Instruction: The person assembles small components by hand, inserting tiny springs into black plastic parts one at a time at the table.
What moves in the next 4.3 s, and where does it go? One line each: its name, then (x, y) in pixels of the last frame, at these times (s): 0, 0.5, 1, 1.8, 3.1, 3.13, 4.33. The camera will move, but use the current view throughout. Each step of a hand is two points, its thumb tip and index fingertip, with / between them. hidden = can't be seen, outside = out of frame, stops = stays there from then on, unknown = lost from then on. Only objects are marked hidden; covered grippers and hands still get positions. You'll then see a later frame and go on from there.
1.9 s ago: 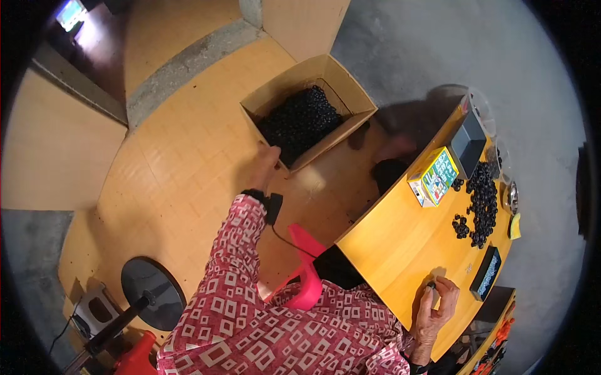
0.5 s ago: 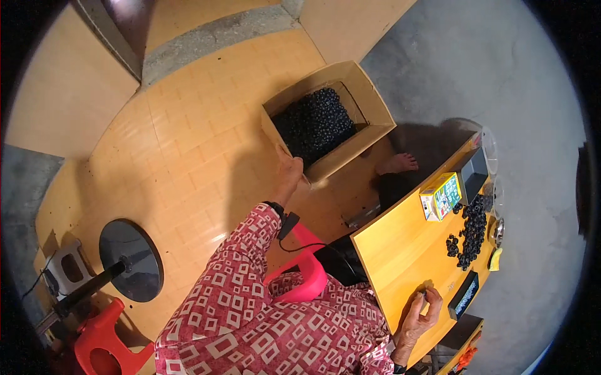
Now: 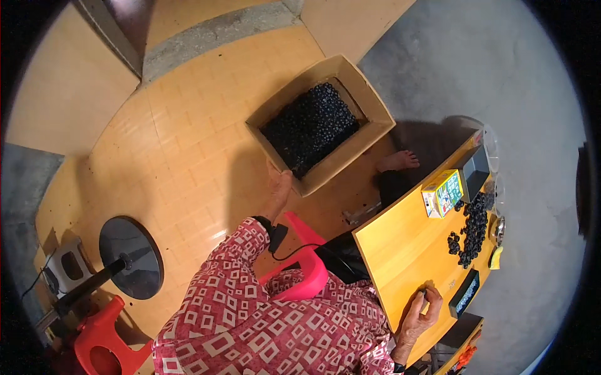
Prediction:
cardboard box of black parts: (319, 124) (316, 123) (321, 120) (312, 121) (352, 120) stops
round black plastic shell: (423, 292) (421, 291) (420, 291) (418, 292) (418, 290) (417, 289) (417, 277)
left hand: (288, 171)/(272, 157) (286, 174)/(269, 159) (289, 162)/(271, 150) (274, 147)/(268, 141) (386, 172)/(390, 163) (397, 193)/(402, 183) (418, 277)/(416, 273)
right hand: (421, 295)/(425, 291) (421, 295)/(425, 291) (420, 295)/(423, 291) (417, 294)/(422, 291) (416, 293)/(426, 291) (415, 293)/(425, 291) (446, 269)/(448, 264)

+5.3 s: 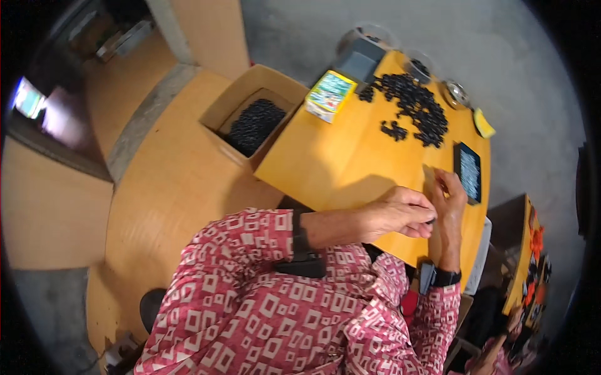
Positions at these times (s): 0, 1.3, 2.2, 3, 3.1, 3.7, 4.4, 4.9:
round black plastic shell: (431, 220) (404, 200) (411, 214) (409, 216) (408, 216) (410, 217) (407, 216) (406, 211)
tiny metal spring: hidden (426, 190) (424, 222) (420, 221) (419, 220) (416, 220) (415, 216) (414, 214)
left hand: (433, 212)/(434, 218) (404, 201)/(406, 197) (409, 209)/(412, 211) (406, 210)/(408, 212) (406, 210)/(408, 213) (408, 213)/(408, 211) (406, 213)/(407, 212) (406, 207)/(407, 207)
right hand: (438, 183)/(439, 173) (427, 195)/(430, 193) (428, 230)/(432, 225) (415, 228)/(419, 222) (415, 228)/(418, 222) (416, 227)/(419, 218) (411, 227)/(416, 220) (417, 224)/(420, 216)

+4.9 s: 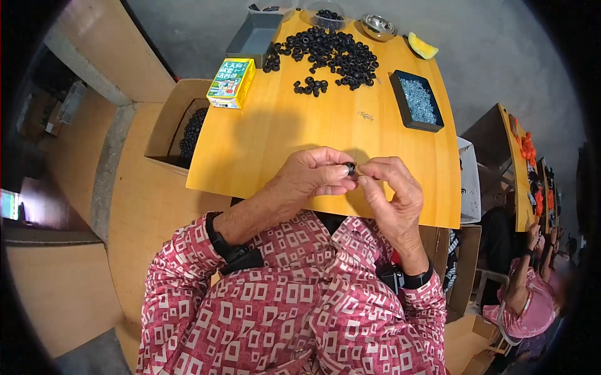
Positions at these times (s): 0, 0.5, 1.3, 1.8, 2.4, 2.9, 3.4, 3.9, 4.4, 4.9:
round black plastic shell: (349, 169) (346, 165) (322, 115) (351, 114) (370, 110) (371, 116) (366, 120) (363, 123) (366, 124) (366, 129)
small black plastic plunger: hidden (355, 87) (342, 109) (365, 125) (384, 119) (378, 120) (379, 124) (372, 130) (377, 129) (387, 130)
left hand: (345, 166)/(351, 164) (340, 164)/(348, 161) (318, 117)/(325, 113) (345, 114)/(350, 111) (365, 109)/(368, 108) (369, 116)/(372, 112) (362, 120)/(365, 118) (361, 126)/(360, 119) (365, 132)/(365, 122) (362, 131)/(366, 127)
right hand: (366, 180)/(365, 170) (368, 93)/(364, 88) (346, 114)/(345, 107) (368, 133)/(369, 122) (384, 131)/(387, 114) (383, 130)/(383, 112) (380, 135)/(383, 122) (372, 140)/(376, 124) (376, 137)/(382, 122) (386, 140)/(391, 128)

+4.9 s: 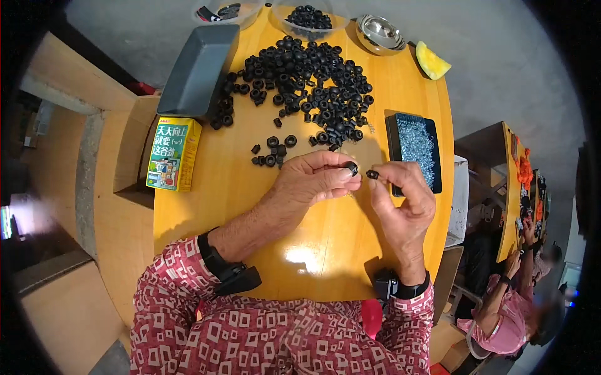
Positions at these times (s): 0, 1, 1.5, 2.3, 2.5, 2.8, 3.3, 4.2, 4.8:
round black plastic shell: (350, 169) (353, 175) (351, 175) (354, 180) stops
small black plastic plunger: (373, 174) (366, 176) (361, 176) hidden hidden hidden hidden (361, 185) (356, 189)
left hand: (345, 174)/(351, 164) (347, 177)/(354, 170) (348, 180)/(355, 172) (350, 179)/(355, 183) (349, 179)/(355, 184) (350, 176)/(356, 179) (349, 185)/(353, 183) (351, 190)/(350, 192) (352, 184)/(357, 188)
right hand: (370, 184)/(377, 175) (368, 184)/(370, 172) (364, 185)/(367, 169) (351, 189)/(361, 171) (347, 191)/(358, 170) (347, 190)/(360, 168) (347, 190)/(358, 173) (352, 192)/(365, 177) (347, 195)/(360, 175)

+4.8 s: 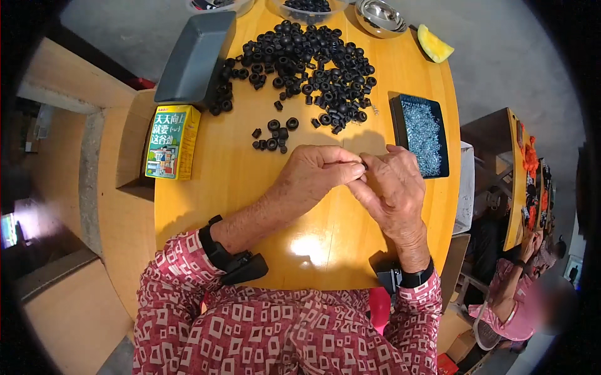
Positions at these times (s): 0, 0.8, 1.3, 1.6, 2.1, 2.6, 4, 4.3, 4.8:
round black plastic shell: (362, 168) (349, 176) (279, 145) (270, 143) (311, 150) (336, 150) (349, 168) (351, 172) (353, 171)
small black plastic plunger: (361, 172) (354, 177) (267, 176) (286, 172) (323, 166) (341, 162) (357, 170) (357, 173) (365, 170)
left hand: (357, 168)/(361, 172) (345, 183)/(350, 173) (273, 150)/(277, 140) (265, 151)/(268, 134) (306, 161)/(309, 148) (332, 160)/(334, 146) (344, 175)/(350, 166) stops
right hand: (352, 179)/(365, 158) (355, 184)/(369, 179) (326, 166)/(327, 148) (283, 192)/(280, 179) (331, 173)/(330, 160) (344, 172)/(352, 158) (361, 176)/(365, 168) (363, 180)/(365, 170) (368, 178)/(372, 168)

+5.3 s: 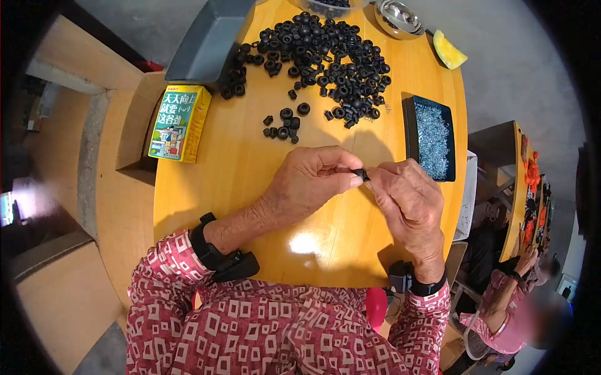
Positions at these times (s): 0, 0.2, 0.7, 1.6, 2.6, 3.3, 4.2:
left hand: (352, 182)/(358, 170) (350, 182)/(356, 169) (348, 178)/(356, 167) (351, 173)/(358, 166) (355, 176)/(361, 173) (356, 179)/(361, 179) (351, 180)/(352, 157)
right hand: (376, 184)/(375, 170) (370, 187)/(369, 174) (366, 181)/(367, 172) (355, 187)/(363, 160) (359, 179)/(374, 173) (363, 183)/(372, 167) (354, 183)/(364, 170)

